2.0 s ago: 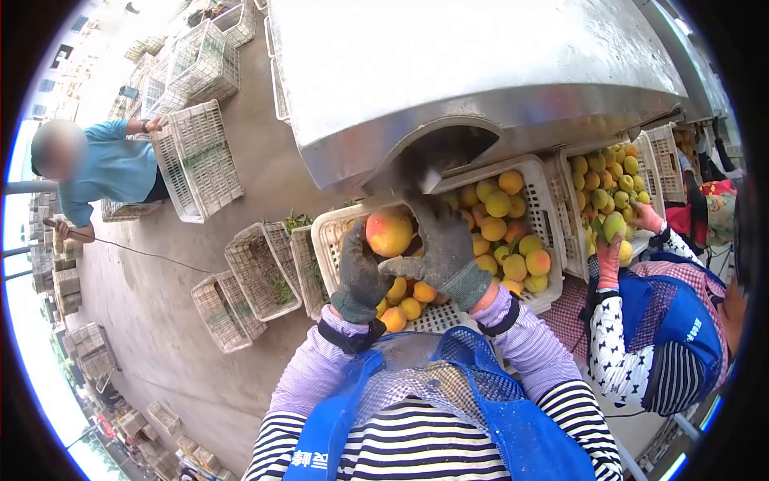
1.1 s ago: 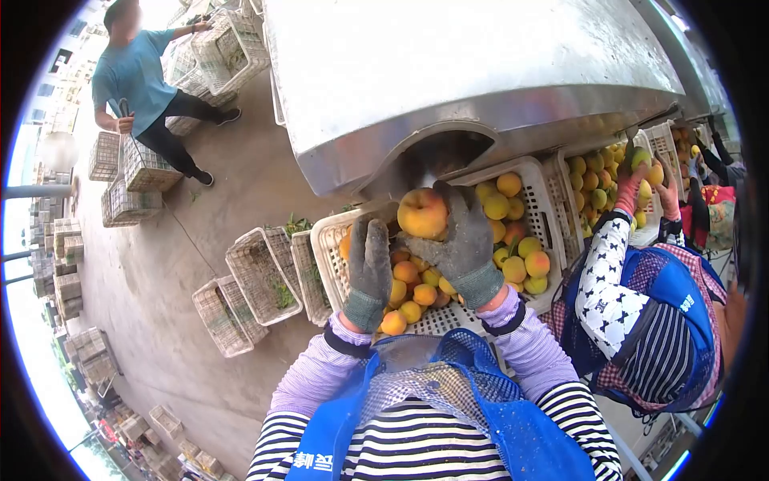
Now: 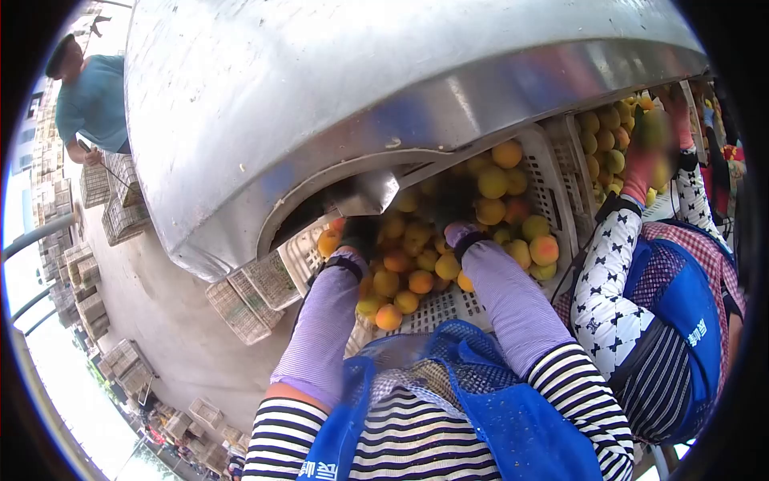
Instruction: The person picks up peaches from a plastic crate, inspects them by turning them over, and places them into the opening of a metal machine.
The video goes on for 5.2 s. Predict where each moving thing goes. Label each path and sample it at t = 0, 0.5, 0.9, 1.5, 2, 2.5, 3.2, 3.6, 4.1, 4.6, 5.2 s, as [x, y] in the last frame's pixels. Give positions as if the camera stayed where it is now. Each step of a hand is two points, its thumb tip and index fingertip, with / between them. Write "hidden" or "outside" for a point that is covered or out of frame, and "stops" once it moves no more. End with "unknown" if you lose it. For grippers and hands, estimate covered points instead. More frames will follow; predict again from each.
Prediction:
yellow peach: hidden [423, 224] [418, 253] [360, 215] hidden hidden hidden hidden hidden hidden hidden
yellow peach: hidden hidden [379, 247] [324, 286] [330, 281] [361, 229] hidden hidden hidden hidden hidden
yellow-orange peach: hidden hidden [385, 295] [348, 329] [353, 325] [354, 308] [358, 302] [364, 283] hidden hidden hidden
left hand: [373, 234]/[366, 210] [369, 261]/[363, 219] [389, 266]/[381, 230] [338, 303]/[319, 268] [347, 312]/[315, 252] [377, 293]/[321, 261] [310, 294]/[352, 268] [354, 309]/[343, 259] [340, 261]/[335, 238] [408, 223]/[396, 210] [372, 267]/[383, 245]
right hand: [424, 190]/[443, 167] [419, 249]/[422, 204] [421, 287]/[421, 227] [356, 226]/[376, 189] [339, 219]/[365, 148] [351, 251]/[374, 203] [362, 323]/[356, 273] [367, 310]/[385, 252] [329, 184]/[342, 133] [411, 218]/[418, 195] [401, 244]/[395, 237]

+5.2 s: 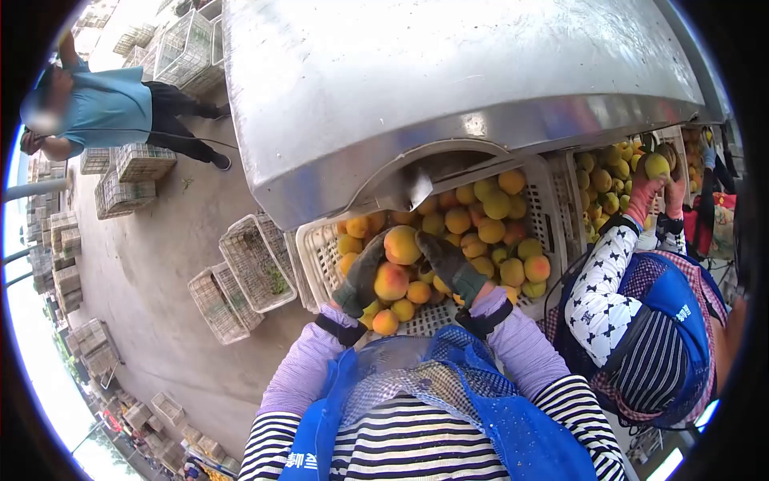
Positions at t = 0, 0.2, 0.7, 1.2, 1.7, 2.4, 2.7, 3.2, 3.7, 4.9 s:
red-blushed yellow peach: [402, 244] [402, 258] [398, 185] hidden hidden hidden hidden hidden hidden hidden
red-blushed yellow peach: [390, 281] [389, 295] [375, 285] [383, 245] [397, 254] hidden hidden hidden hidden hidden
yellow peach: hidden hidden hidden hidden hidden hidden hidden hidden [398, 298] [386, 255]
left hand: [398, 254]/[408, 236] [403, 278]/[405, 242] [384, 270]/[377, 223] [371, 235]/[388, 215] [382, 259]/[390, 224] [352, 233]/[388, 231] [418, 250]/[404, 232] [424, 263]/[426, 250] [401, 272]/[412, 246] [356, 244]/[397, 228]
right hand: [420, 241]/[412, 237] [409, 268]/[418, 231] [384, 201]/[417, 163] [395, 212]/[419, 152] [393, 284]/[413, 213] [365, 162]/[388, 138] [458, 205]/[461, 196] [445, 230]/[449, 216] [414, 290]/[435, 228] [377, 285]/[403, 219]

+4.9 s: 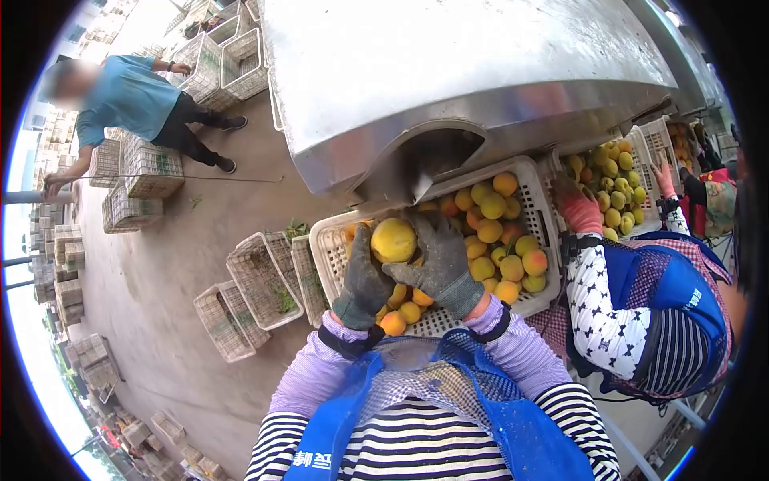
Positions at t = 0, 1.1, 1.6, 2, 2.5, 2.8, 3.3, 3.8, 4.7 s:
red-blushed orange peach: hidden hidden hidden hidden [474, 201] [431, 241] [431, 221] hidden hidden
yellow-green peach: hidden hidden hidden hidden hidden [415, 280] [408, 276] [379, 263] [407, 177]
left hand: [367, 229]/[402, 216] [367, 241]/[379, 226] [408, 238]/[414, 234] [425, 237]/[415, 219] [410, 239]/[413, 236] [417, 248]/[432, 243] [405, 253]/[392, 215] [386, 257]/[374, 228] [364, 215]/[389, 203]
right hand: [385, 268]/[406, 208] [379, 175]/[400, 144] [449, 233]/[460, 212] [492, 185]/[511, 167] [472, 208]/[487, 185] [435, 267]/[439, 217] [413, 246]/[444, 195] [376, 162]/[404, 133] [393, 194]/[417, 155]

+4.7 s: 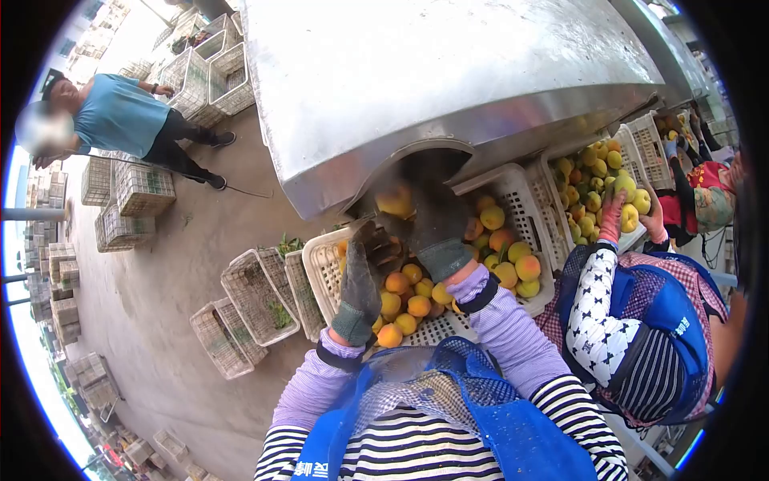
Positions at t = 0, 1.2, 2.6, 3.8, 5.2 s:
left hand: [354, 240]/[379, 225] [438, 245]/[432, 228] [358, 295]/[375, 284] [414, 274]/[405, 253] [382, 314]/[381, 287]
right hand: [382, 217]/[404, 177] [477, 223]/[479, 223] [379, 249]/[405, 206] [435, 223]/[447, 199] [386, 327]/[399, 277]

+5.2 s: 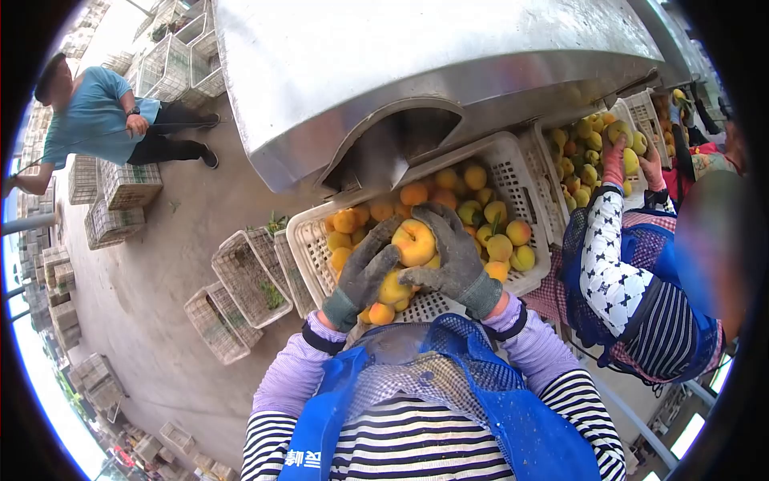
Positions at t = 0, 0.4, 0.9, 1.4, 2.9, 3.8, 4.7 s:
orange peach: [412, 242] [382, 167] hidden hidden hidden hidden hidden
yellow peach: [394, 287] [376, 256] [361, 238] [404, 230] hidden hidden hidden
red-blushed orange peach: hidden hidden hidden hidden hidden [414, 275] [385, 226]
left hand: [397, 259]/[394, 227] [355, 218]/[365, 192] [347, 232]/[365, 211] [393, 242]/[396, 197] [427, 240]/[430, 221] [413, 242]/[418, 219] [383, 221]/[373, 189]
right hand: [403, 273]/[416, 211] [366, 186]/[396, 141] [363, 265]/[367, 185] [410, 266]/[421, 190] [481, 169]/[483, 161] [440, 255]/[432, 201] [377, 133]/[397, 105]

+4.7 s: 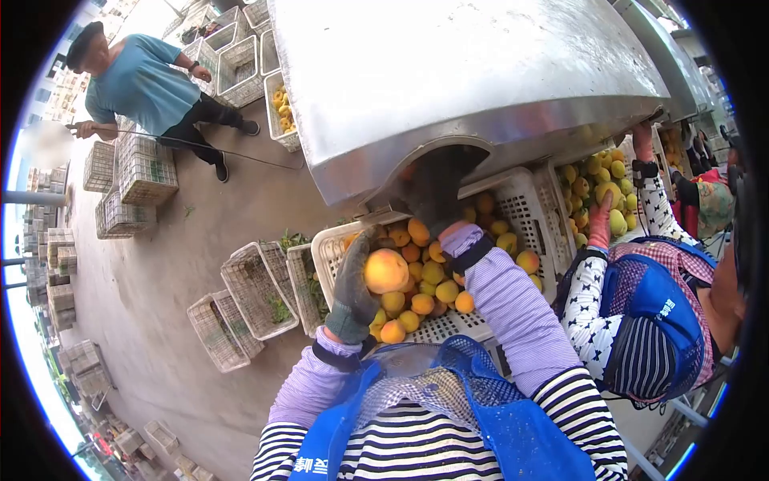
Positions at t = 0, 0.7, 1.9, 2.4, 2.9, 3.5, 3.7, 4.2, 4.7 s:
red-blushed orange peach: [386, 271] [404, 233] hidden hidden hidden hidden hidden hidden hidden
yellow-orange peach: hidden hidden [457, 237] [426, 263] hidden hidden hidden hidden hidden
large blemished orange peach: hidden hidden [415, 271] [401, 300] [376, 273] [399, 258] [404, 216] hidden hidden
left hand: [385, 265]/[378, 237] [378, 242]/[402, 216] [423, 267]/[426, 256] [413, 287]/[412, 246] [386, 278]/[374, 242] [395, 263]/[389, 225] [358, 265]/[372, 233] [388, 255]/[389, 243] [440, 276]/[442, 254]
right hand: [386, 183]/[406, 158] [396, 254]/[421, 209] [457, 254]/[451, 221] [414, 289]/[437, 235] [370, 197]/[397, 165] [382, 293]/[410, 226] [385, 243]/[416, 190] [389, 191]/[404, 172] [472, 284]/[472, 272]

